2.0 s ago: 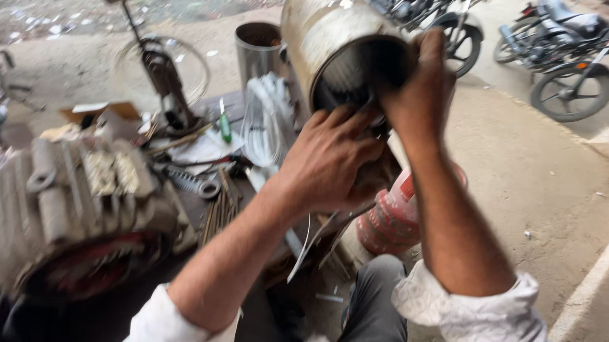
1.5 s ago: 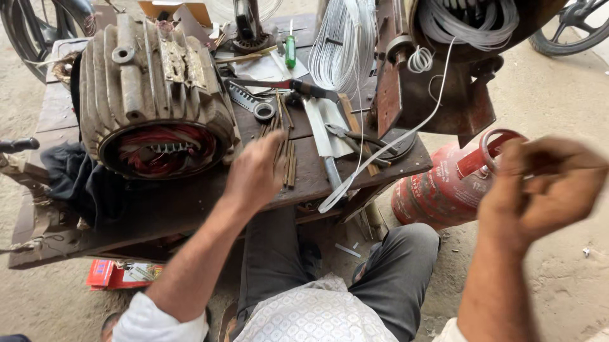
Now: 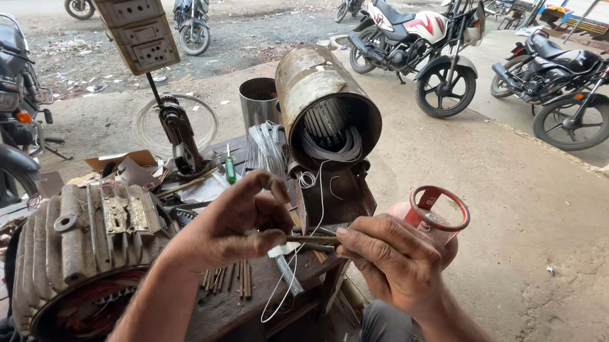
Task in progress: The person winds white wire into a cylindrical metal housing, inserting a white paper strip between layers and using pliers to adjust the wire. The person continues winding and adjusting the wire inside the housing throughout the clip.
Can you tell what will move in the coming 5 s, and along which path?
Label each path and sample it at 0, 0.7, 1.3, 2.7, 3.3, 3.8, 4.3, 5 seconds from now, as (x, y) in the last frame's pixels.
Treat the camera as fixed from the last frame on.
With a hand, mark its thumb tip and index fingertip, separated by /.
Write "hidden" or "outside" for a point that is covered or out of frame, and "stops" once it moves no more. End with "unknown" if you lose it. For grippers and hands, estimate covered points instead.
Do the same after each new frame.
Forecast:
rusty swivel cradle stand: (333, 195) (328, 191) (309, 195) stops
white wire winding with loose tail: (331, 152) (324, 152) (314, 156) (304, 155) (306, 155) (306, 157) (316, 153) (318, 157)
thin bamboo wedge stick: (314, 240) (349, 158) (336, 151) hidden hidden hidden hidden hidden
left hand: (274, 243)/(284, 205) (295, 128)/(265, 68) (294, 139)/(273, 87) (292, 153)/(276, 94) (297, 140)/(276, 95) (296, 128)/(264, 86) (298, 158)/(309, 125) (315, 170)/(313, 149)
right hand: (342, 254)/(342, 235) (364, 177)/(372, 169) (339, 156)/(346, 152) (293, 164)/(307, 137) (298, 191)/(310, 166) (299, 184)/(311, 163) (340, 172)/(328, 140) (351, 159)/(340, 150)

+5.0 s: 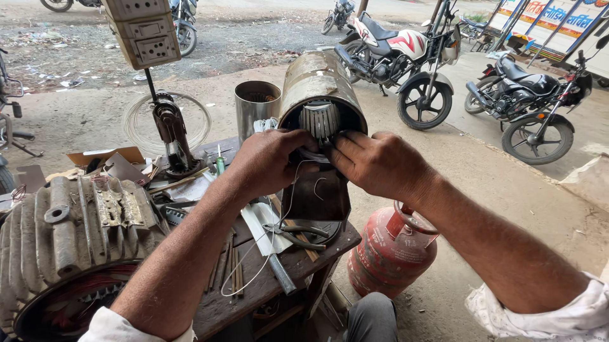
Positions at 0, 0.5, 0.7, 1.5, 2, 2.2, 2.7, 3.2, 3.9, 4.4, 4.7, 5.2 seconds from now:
rusty swivel cradle stand: (316, 190) (316, 190) (316, 190) (316, 190) (316, 190) (316, 190) (316, 190) (316, 190) (323, 185) (313, 157) (310, 157) (314, 184)
large loose coil of white wire: hidden hidden hidden (266, 126) (266, 126) (266, 126) (266, 126) (266, 126) (266, 126) (303, 198) (313, 200) (364, 167)
left hand: (313, 169)/(311, 149) (314, 166)/(310, 142) (305, 162)/(307, 132) (305, 166)/(311, 154) (303, 165)/(307, 159) (300, 168)/(304, 155) (307, 165)/(304, 140) (323, 200)/(323, 161) (291, 207)/(304, 184) (239, 185)/(210, 144) (253, 188)/(223, 158) (350, 250)/(343, 230)
right hand: (347, 159)/(337, 151) (339, 171)/(341, 161) (342, 167)/(339, 162) (338, 163)/(345, 163) (345, 169)/(343, 161) (342, 175)/(340, 168) (337, 176)/(339, 164) (334, 195)/(342, 171) (344, 192)/(380, 158) (501, 172)/(515, 171) (490, 198)/(494, 199) (347, 175)/(354, 159)

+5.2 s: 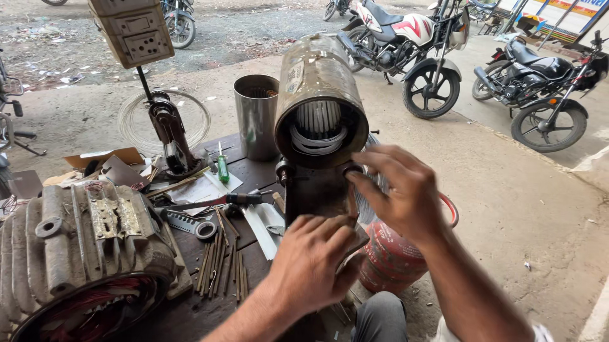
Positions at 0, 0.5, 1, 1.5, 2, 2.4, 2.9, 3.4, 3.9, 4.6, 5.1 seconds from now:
left hand: (359, 258)/(351, 236) (299, 171)/(296, 146) (303, 183)/(302, 152) (305, 178)/(307, 140) (277, 154)/(252, 124) (289, 158)/(261, 125) (280, 155)/(257, 124) (306, 140)/(272, 103) (300, 143)/(271, 103) (311, 146)/(275, 110) (301, 141)/(275, 99)
right hand: (354, 178)/(361, 160) (334, 167)/(324, 135) (331, 178)/(324, 151) (348, 180)/(338, 168) (313, 163)/(319, 140) (307, 149)/(311, 141) (302, 140)/(294, 126) (327, 175)/(329, 175) (324, 173)/(320, 171) (347, 141)/(350, 128) (333, 148)/(348, 137)

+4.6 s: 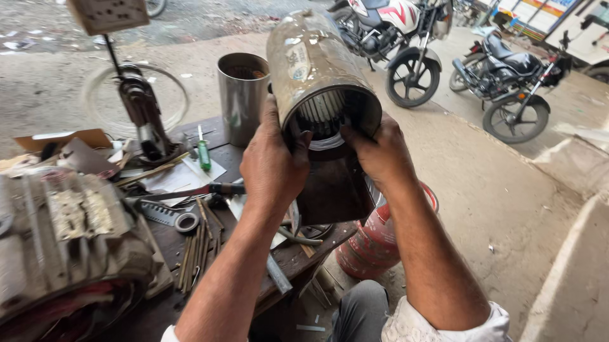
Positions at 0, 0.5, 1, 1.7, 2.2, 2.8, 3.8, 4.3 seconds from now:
cylindrical metal motor housing: (320, 81) (319, 79) (319, 86) (334, 83) (314, 84) (326, 86) (304, 79) (313, 82)
rusty swivel cradle stand: (331, 188) (331, 188) (300, 168) (335, 149) (320, 150) stops
large loose coil of white wire: (375, 160) (375, 160) (337, 189) (290, 197) (278, 190) stops
white wire winding with loose tail: (325, 143) (312, 141) (289, 134) hidden hidden hidden hidden hidden
left hand: (305, 135)/(266, 94) (295, 130)/(267, 82) (275, 106)/(241, 54) (265, 84)/(261, 63) (263, 96)/(262, 85) outside (274, 69)/(278, 70) (276, 43)/(280, 44)
right hand: (342, 131)/(345, 117) (329, 138)/(344, 126) (358, 27)/(375, 30) (394, 116)/(383, 112) (358, 113)/(374, 109) (359, 119)/(366, 118) (360, 125)/(355, 106) (364, 112)/(388, 93)

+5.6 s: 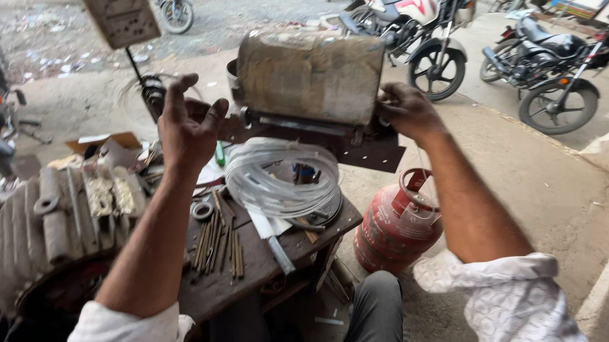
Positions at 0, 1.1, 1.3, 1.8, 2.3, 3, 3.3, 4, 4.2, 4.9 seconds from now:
rusty swivel cradle stand: (314, 138) (319, 153) stops
large loose coil of white wire: (283, 178) (261, 156) stops
creased white paper strip: (269, 220) (264, 215) (222, 209) (234, 215) (328, 246) (366, 216) (359, 210) (333, 221) (326, 226) (299, 230)
creased white paper strip: hidden (264, 215) (222, 210) (229, 225) (314, 245) (353, 212) (342, 208) (327, 222) (315, 222) (292, 232)
left hand: (227, 96)/(197, 71) (257, 205)/(239, 177) (221, 202)/(206, 179) (253, 248)/(238, 234) (303, 270)/(303, 256) (335, 272)/(315, 212) (353, 248)/(319, 192) (323, 242)/(299, 195) (317, 246)/(297, 200) (285, 223)/(256, 181)
right hand: (359, 96)/(371, 77) (440, 187)/(439, 186) (438, 198)/(435, 196) (368, 228)/(376, 187) (319, 260)/(313, 191) (369, 264)/(338, 248) (379, 256)/(346, 225) (353, 228)/(360, 183) (340, 241)/(351, 188) (303, 247)/(327, 194)

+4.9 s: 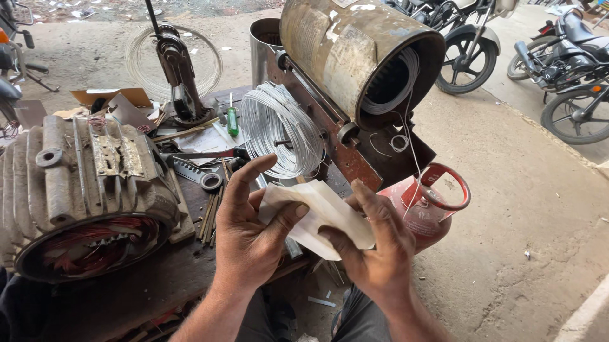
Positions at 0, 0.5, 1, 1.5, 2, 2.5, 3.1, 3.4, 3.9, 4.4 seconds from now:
creased white paper strip: (319, 219) (316, 266) (321, 224) (381, 257) (324, 255) (291, 210) (384, 145) (383, 144) (371, 123) (367, 126)
creased white paper strip: (309, 219) (307, 280) (302, 239) (300, 279) (260, 266) (255, 252) (275, 251) (278, 256) (283, 264) (289, 268)
left hand: (303, 208)/(276, 159) (321, 216)/(307, 178) (342, 239)/(325, 187) (308, 241)/(312, 184) (284, 234)/(290, 179) (253, 200)/(245, 154) (279, 200)/(274, 161) (289, 208)/(284, 172) (295, 217)/(290, 184) (301, 223)/(299, 191)
right hand: (318, 235)/(353, 183) (316, 239)/(326, 197) (332, 223)/(345, 216) (392, 219)/(400, 204) (315, 269)/(339, 190) (319, 223)/(334, 213) (399, 136)/(397, 115) (395, 132)/(388, 114) (387, 121)/(381, 103) (369, 106)/(382, 111)

